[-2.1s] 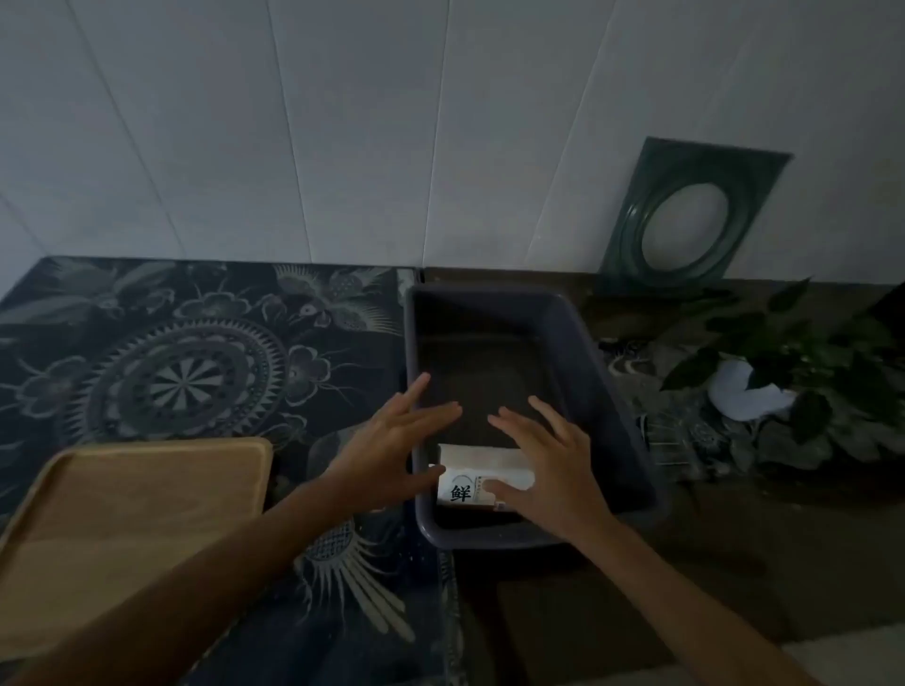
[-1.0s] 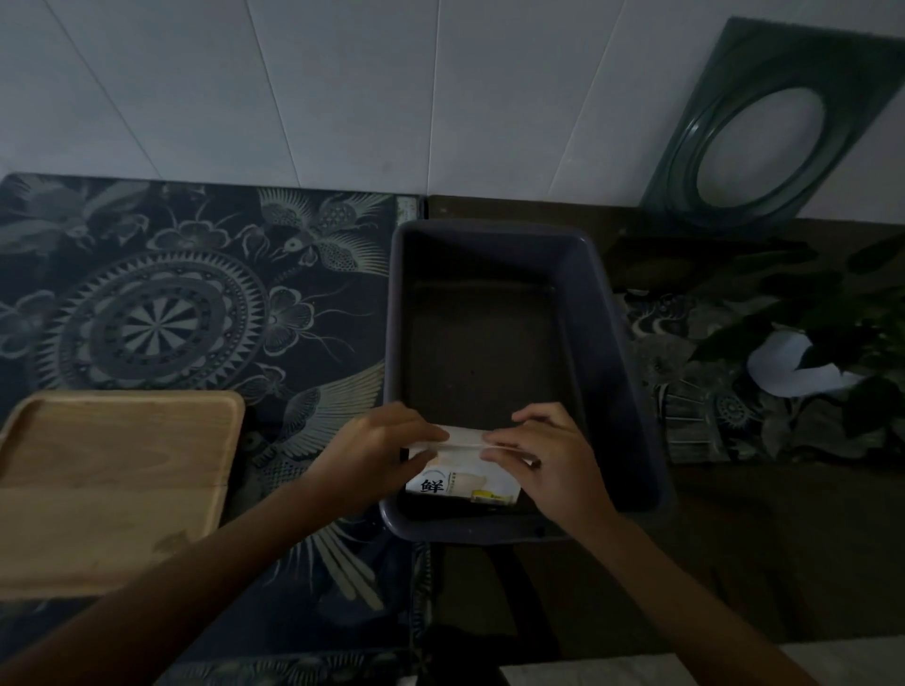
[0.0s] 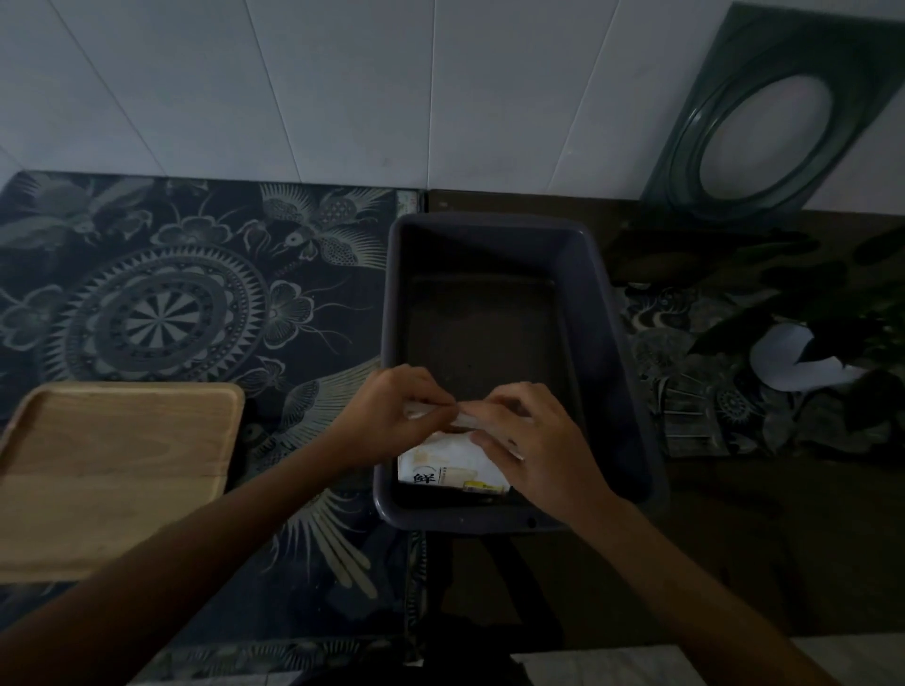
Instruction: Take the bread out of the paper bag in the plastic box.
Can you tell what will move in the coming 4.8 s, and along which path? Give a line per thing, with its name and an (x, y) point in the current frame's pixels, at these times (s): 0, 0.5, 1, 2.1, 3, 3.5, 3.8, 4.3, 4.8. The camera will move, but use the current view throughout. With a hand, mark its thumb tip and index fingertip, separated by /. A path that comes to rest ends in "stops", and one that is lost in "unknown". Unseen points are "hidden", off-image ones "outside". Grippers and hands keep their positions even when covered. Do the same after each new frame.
white paper bag: (451, 453) (455, 425) (454, 428) (455, 443) (453, 450) (452, 434) (448, 446) (456, 447) (459, 432)
stack of bread slices: hidden (459, 447) (459, 447) hidden hidden (437, 426) (459, 411) (502, 391) (524, 325)
left hand: (452, 409)/(457, 407) (443, 361)/(448, 357) (440, 342)/(444, 337) (434, 368)/(443, 364) (438, 371)/(439, 355) (436, 364)/(441, 355) (442, 359)/(448, 353) (456, 367)/(455, 345) (475, 403)/(474, 297)
right hand: (477, 433)/(467, 403) (468, 476)/(466, 475) (476, 528)/(474, 524) (440, 492)/(429, 405) (432, 435)/(430, 415) (441, 448)/(450, 388) (452, 437)/(458, 362) (503, 425)/(512, 345) (525, 334)/(527, 257)

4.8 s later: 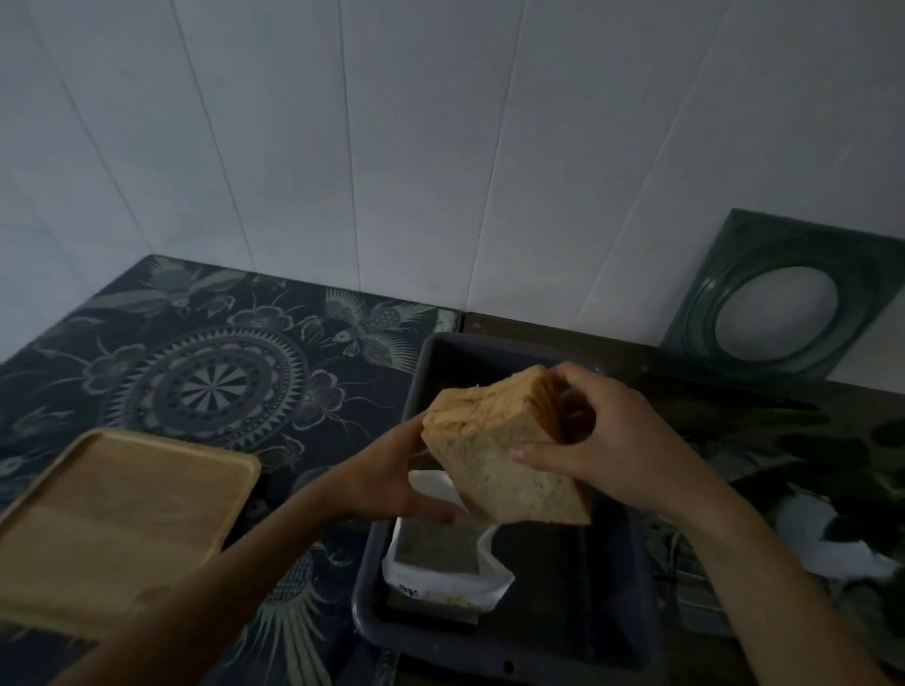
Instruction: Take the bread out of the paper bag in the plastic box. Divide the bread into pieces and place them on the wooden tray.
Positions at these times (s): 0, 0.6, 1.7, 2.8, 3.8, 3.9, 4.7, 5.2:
stack of bread slices: (502, 447) (378, 430) (122, 553) (124, 569) hidden hidden (117, 565) (117, 565)
square bread slice: hidden hidden hidden (128, 561) (77, 543) (60, 539) (23, 555) (15, 551)
left hand: (462, 514)/(476, 415) (334, 453)/(350, 407) (86, 548)/(118, 524) (106, 535)/(132, 526) (48, 529)/(57, 518) (28, 526)/(36, 513) outside outside/(7, 517)
right hand: (507, 455)/(520, 390) (384, 422)/(398, 385) (121, 544)/(173, 538) (142, 544)/(155, 546) (93, 530)/(128, 521) (78, 528)/(109, 517) (56, 545)/(68, 541) (54, 536)/(80, 527)

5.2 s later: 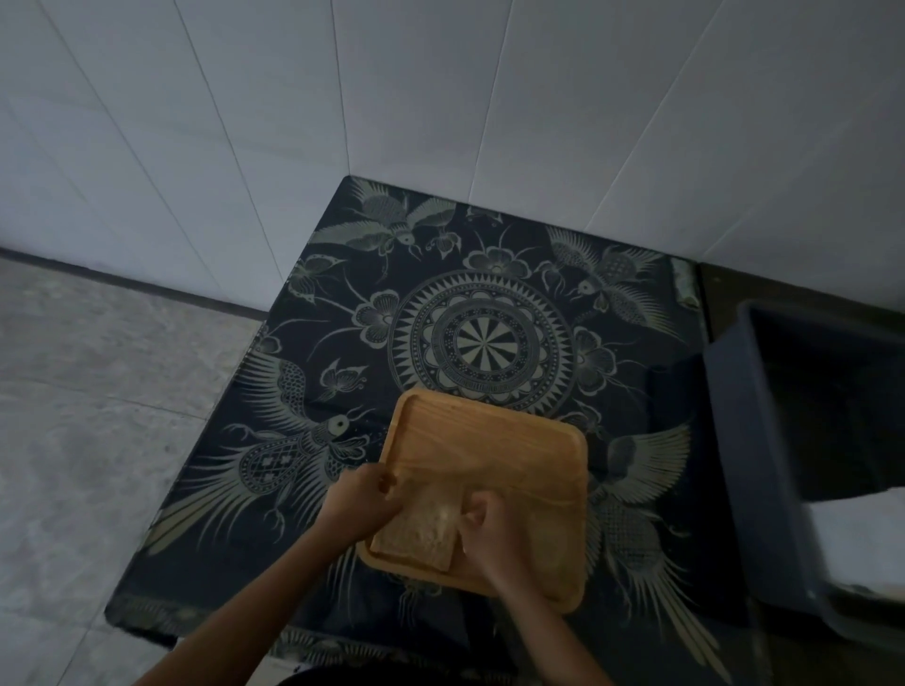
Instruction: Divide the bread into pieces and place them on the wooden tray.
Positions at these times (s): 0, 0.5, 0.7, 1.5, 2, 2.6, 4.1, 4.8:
square bread slice: hidden hidden hidden (541, 536) (495, 485) (443, 435) stops
left hand: (398, 494)/(393, 485) (501, 482)/(491, 473) (512, 509)/(500, 498) (510, 536)/(505, 514) (465, 478)/(463, 460) (417, 428)/(417, 412) (477, 474)/(473, 472) (510, 538)/(508, 524)
right hand: (462, 511)/(468, 499) (559, 500)/(558, 488) (579, 515)/(584, 512) (569, 529)/(574, 522) (519, 479)/(526, 478) (468, 434)/(472, 429) (561, 472)/(560, 467) (563, 542)/(562, 572)

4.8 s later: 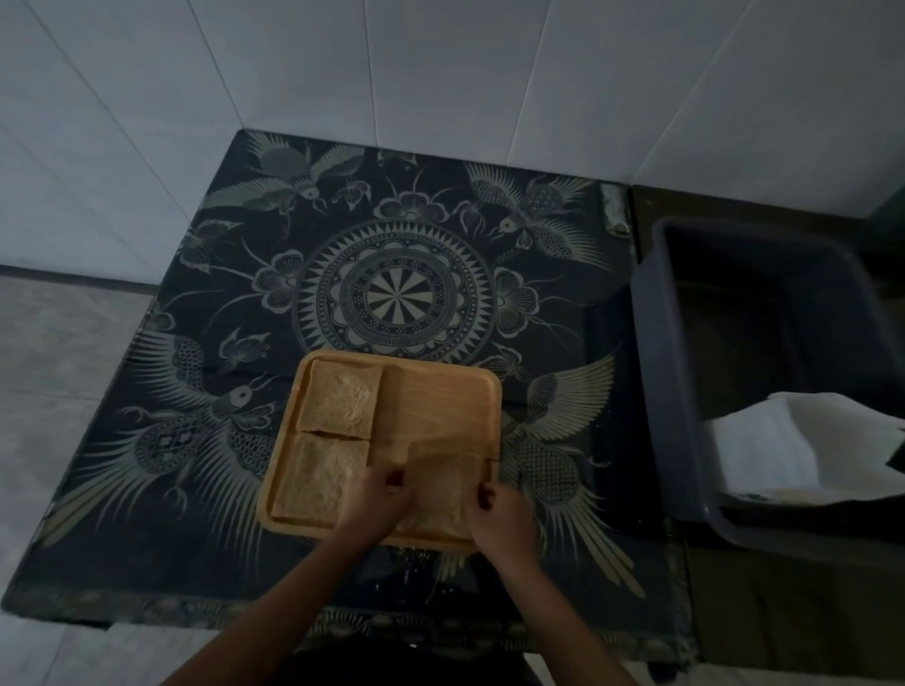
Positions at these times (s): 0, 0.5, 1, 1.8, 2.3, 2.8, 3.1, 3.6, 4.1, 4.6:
square bread slice: (443, 488) (440, 494) (446, 453) (453, 407) stops
left hand: (411, 488)/(412, 475) (410, 488)/(407, 472) (413, 449)/(413, 436) (420, 406)/(420, 399) (413, 418)/(417, 408) (413, 422)/(415, 415) (411, 425)/(411, 416) (412, 439)/(411, 426) (415, 450)/(412, 441) (415, 438)/(410, 430)
right hand: (465, 486)/(464, 515) (462, 488)/(466, 492) (473, 453)/(480, 451) (476, 413)/(483, 410) (480, 415)/(488, 408) (478, 414)/(483, 407) (476, 419)/(478, 425) (469, 429)/(476, 429) (464, 457)/(476, 441) (474, 453)/(469, 446)

